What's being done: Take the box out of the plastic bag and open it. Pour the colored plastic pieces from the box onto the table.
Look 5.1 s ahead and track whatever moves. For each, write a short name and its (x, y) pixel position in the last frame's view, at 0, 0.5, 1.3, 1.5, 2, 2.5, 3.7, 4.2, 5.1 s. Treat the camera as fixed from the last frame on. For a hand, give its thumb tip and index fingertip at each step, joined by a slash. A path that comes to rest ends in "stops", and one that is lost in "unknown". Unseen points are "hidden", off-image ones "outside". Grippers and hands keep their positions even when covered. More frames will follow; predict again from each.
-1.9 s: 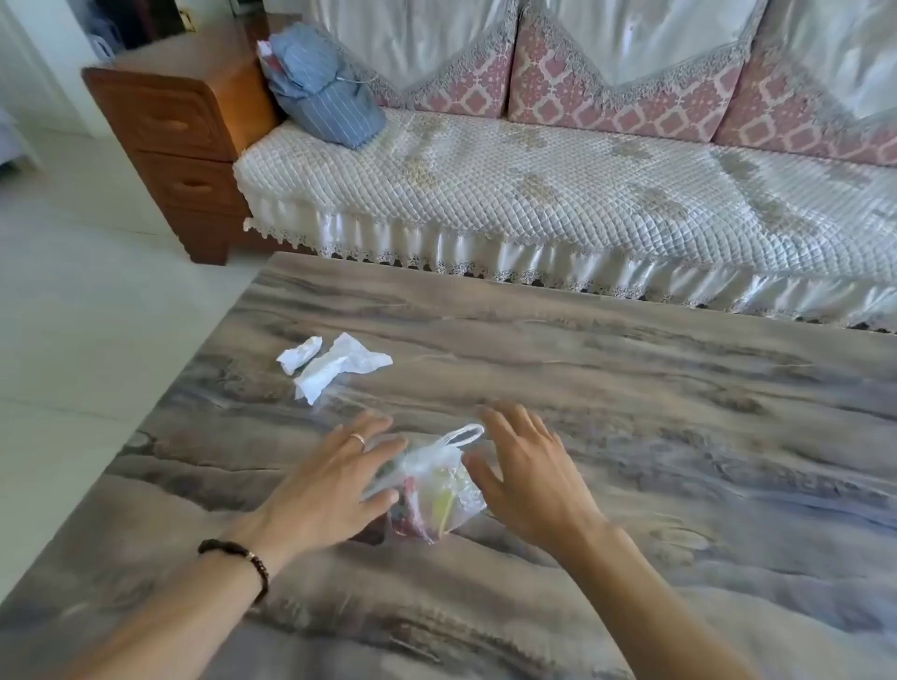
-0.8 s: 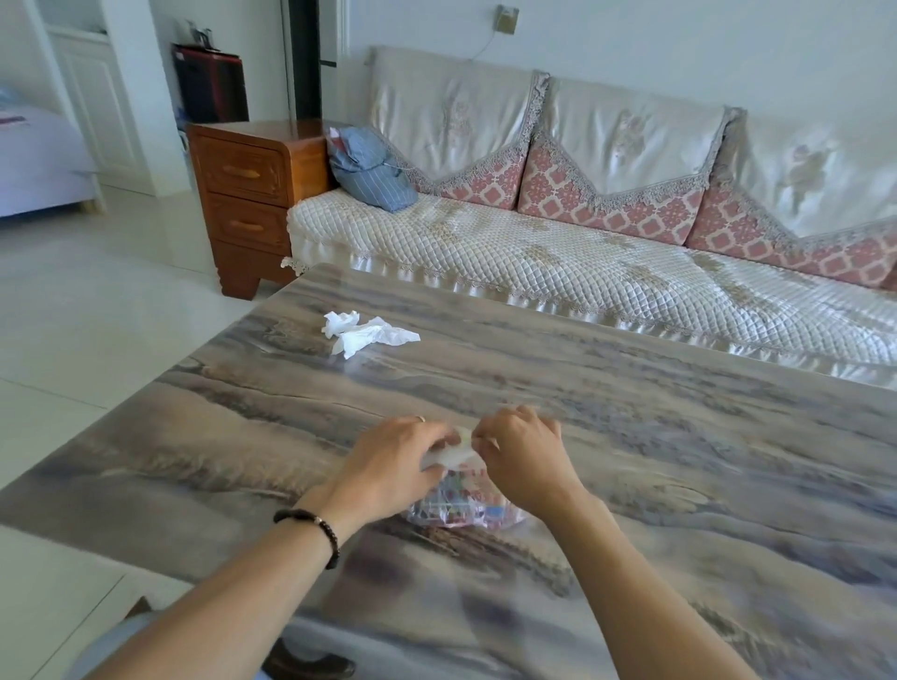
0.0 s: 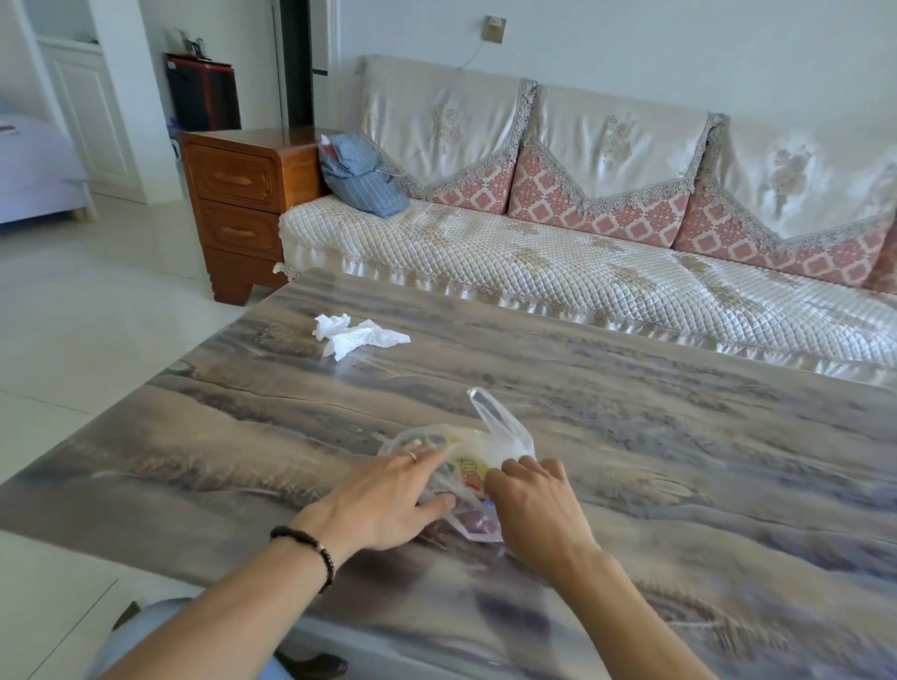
clear plastic bag: (465, 463) (473, 447) (487, 509) (488, 508) (358, 385) (315, 342) (311, 353) stops
yellow-green box lid: hidden hidden (470, 467) (473, 468) (412, 388) (398, 425) (435, 399) (404, 380) (401, 380)
white cardboard box base: hidden hidden hidden hidden (410, 415) (395, 453) (398, 467) stops
small white paper slip: hidden hidden hidden hidden hidden hidden (404, 449) (404, 449) (452, 408)
left hand: (455, 496)/(454, 440) (462, 523)/(456, 454) (468, 487)/(443, 426) (463, 501)/(432, 422) (339, 409)/(313, 378) (349, 377)/(332, 344) (400, 493)/(382, 413) stops
right hand: (510, 525)/(497, 516) (480, 457)/(465, 467) (479, 460)/(506, 470) (459, 471)/(479, 467) (409, 383)/(413, 392) (400, 410)/(410, 426) (470, 368)/(472, 394) (436, 362)/(437, 385) (458, 395)/(458, 418)

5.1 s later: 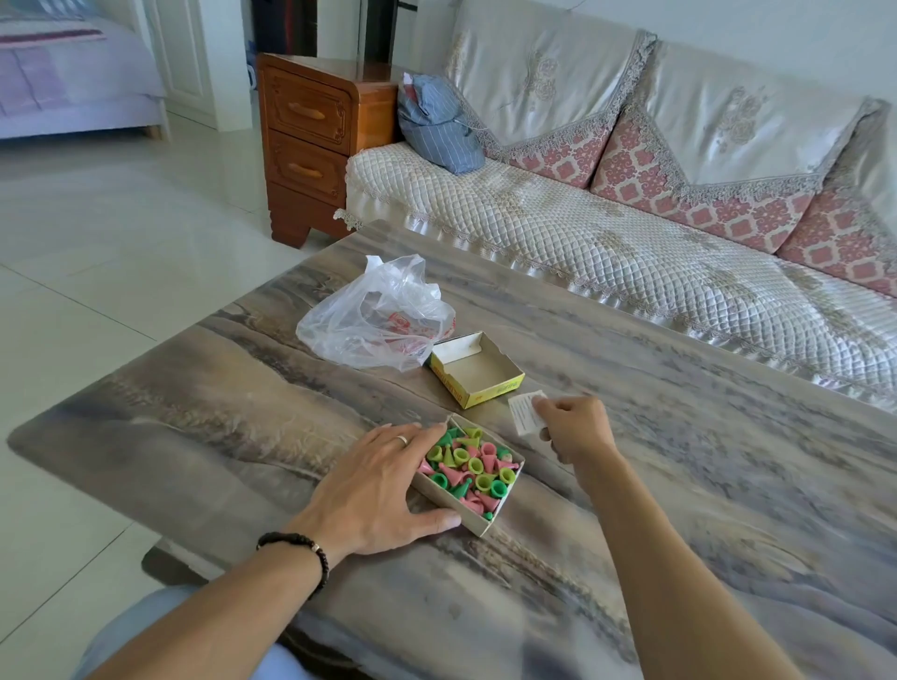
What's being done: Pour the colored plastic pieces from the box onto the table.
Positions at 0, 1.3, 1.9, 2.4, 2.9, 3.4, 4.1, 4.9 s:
white cardboard box base: (467, 475) (446, 473) (408, 485) (394, 496) (409, 485) (412, 483) (403, 494) (413, 479)
small white paper slip: (527, 412) (493, 425) stops
colored plastic pieces: (468, 470) (445, 466) (407, 479) (379, 480) (407, 483) (407, 483) (386, 479) (417, 486)
left hand: (469, 511)/(452, 409) (440, 519)/(447, 407) (408, 535)/(387, 404) (408, 531)/(388, 404) (410, 533)/(392, 412) (413, 535)/(390, 407) (407, 522)/(389, 404) (409, 524)/(390, 407)
right hand: (537, 398)/(532, 425) (533, 401)/(543, 448) (470, 429)/(477, 428) (388, 444)/(406, 456) (480, 389)/(497, 428) (493, 441)/(497, 446) (392, 458)/(399, 449) (491, 452)/(481, 442)

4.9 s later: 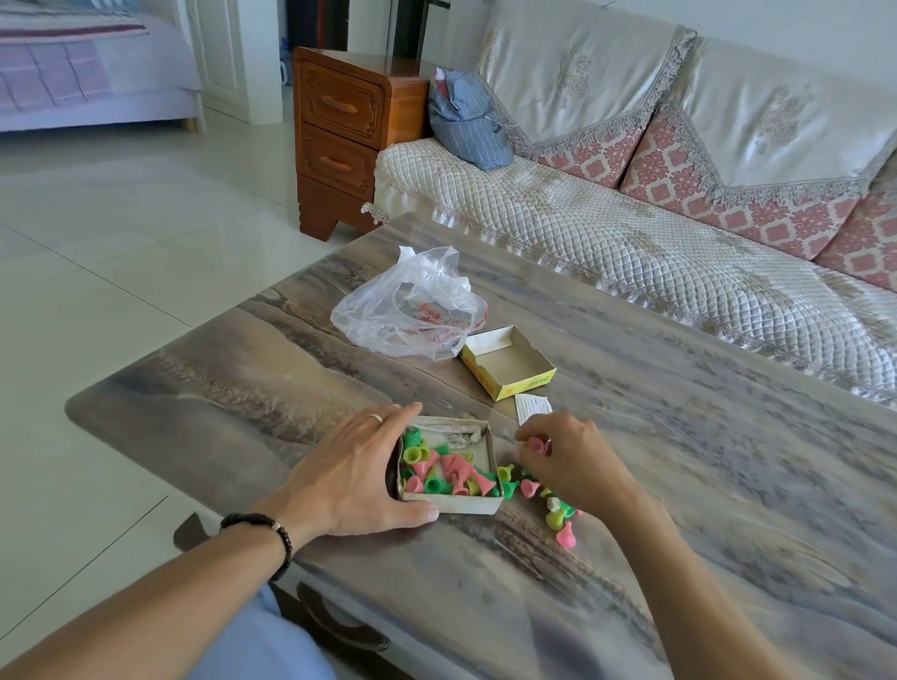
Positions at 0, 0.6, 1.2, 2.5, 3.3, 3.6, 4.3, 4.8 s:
colored plastic pieces: (451, 472) (425, 460) (444, 469) (434, 461) (540, 480) (544, 493) (431, 460) (540, 480)
right hand: (524, 444)/(512, 434) (415, 457)/(409, 426) (436, 448)/(430, 450) (442, 473)/(437, 444) (536, 432)/(524, 431) (514, 429)/(507, 415) (453, 456)/(427, 437) (519, 423)/(506, 414)

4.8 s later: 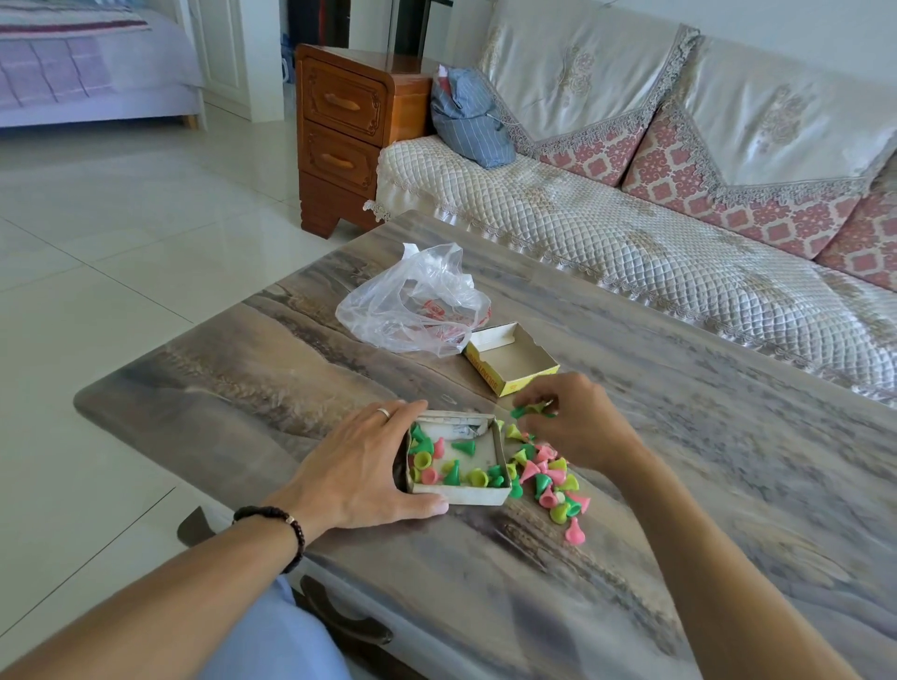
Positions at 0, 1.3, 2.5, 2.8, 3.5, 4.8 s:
white cardboard box base: (458, 458) (455, 463) (450, 477) (449, 474) (459, 458) (446, 479)
colored plastic pieces: (544, 474) (528, 483) (559, 447) stops
right hand: (523, 418)/(510, 409) (460, 431)/(448, 423) (422, 463)/(414, 432) (435, 452)/(431, 445) (530, 430)/(525, 417) (435, 458)/(418, 455)

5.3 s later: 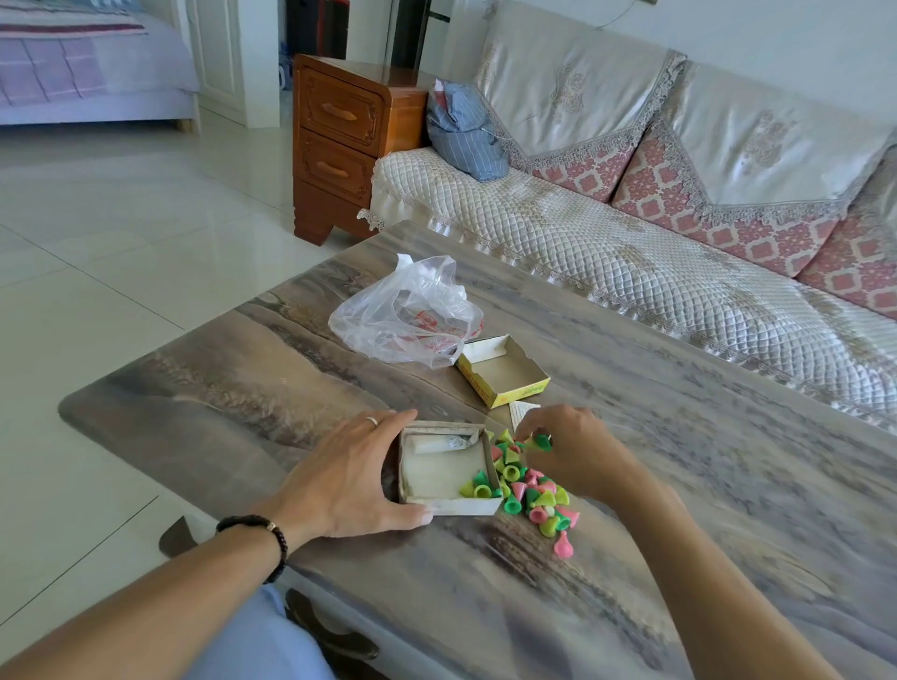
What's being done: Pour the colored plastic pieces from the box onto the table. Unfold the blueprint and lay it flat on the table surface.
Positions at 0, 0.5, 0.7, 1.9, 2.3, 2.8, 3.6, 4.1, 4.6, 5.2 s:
white cardboard box base: (450, 468) (434, 465) (435, 465) (438, 463) (444, 461) (431, 466) (447, 459) stops
white printed blueprint sheet: (447, 463) (447, 463) (447, 463) (447, 463) (447, 463) (419, 450) (523, 385) hidden hidden hidden
left hand: (436, 514)/(419, 400) (431, 500)/(417, 392) (431, 501)/(418, 392) (433, 502)/(415, 394) (431, 501)/(416, 393) (428, 495)/(410, 391) (497, 362)/(477, 338) (737, 280)/(754, 279) outside outside
right hand: (528, 450)/(514, 439) (489, 491)/(439, 481) (475, 491)/(445, 486) (462, 457)/(445, 448) (489, 419)/(481, 420) (434, 430)/(422, 425) (544, 332)/(542, 344) outside outside outside

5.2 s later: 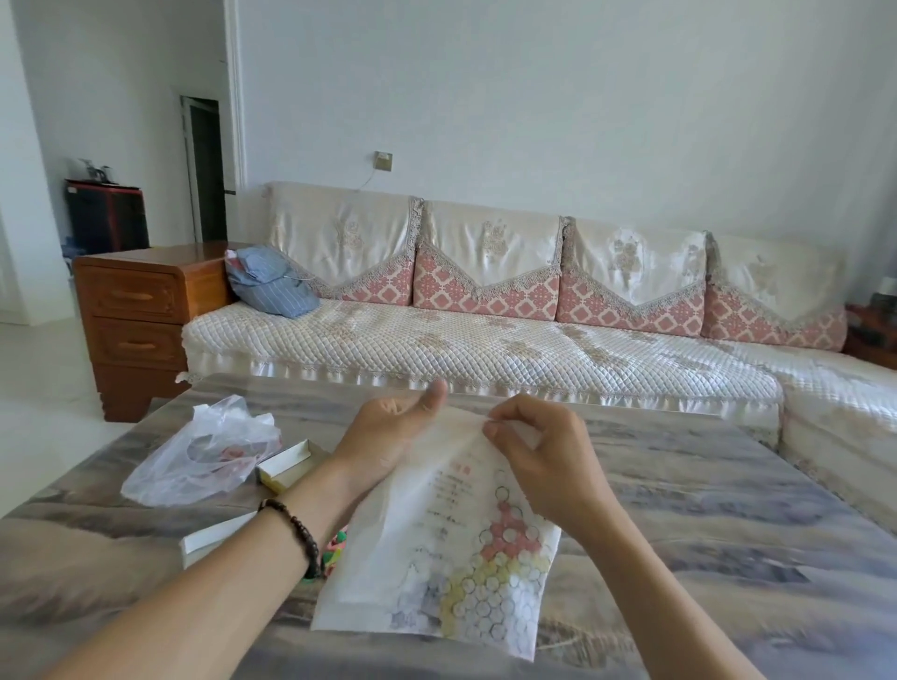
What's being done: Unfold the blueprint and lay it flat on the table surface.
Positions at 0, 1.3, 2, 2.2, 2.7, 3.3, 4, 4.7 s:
white printed blueprint sheet: (446, 540) (528, 535) (593, 610) (596, 585) (581, 553) (598, 552) (564, 566) (531, 536)
left hand: (450, 381)/(444, 444) (513, 434)/(489, 479) (574, 515)/(573, 534) (554, 515)/(544, 536) (520, 478)/(479, 442) (548, 422)/(551, 414) (474, 478)/(488, 494) (455, 460)/(464, 437)
right hand: (489, 419)/(486, 429) (516, 470)/(544, 476) (564, 532)/(585, 546) (588, 501)/(602, 518) (601, 429)/(606, 440) (669, 392)/(688, 423) (586, 463)/(603, 474) (545, 461)/(554, 464)

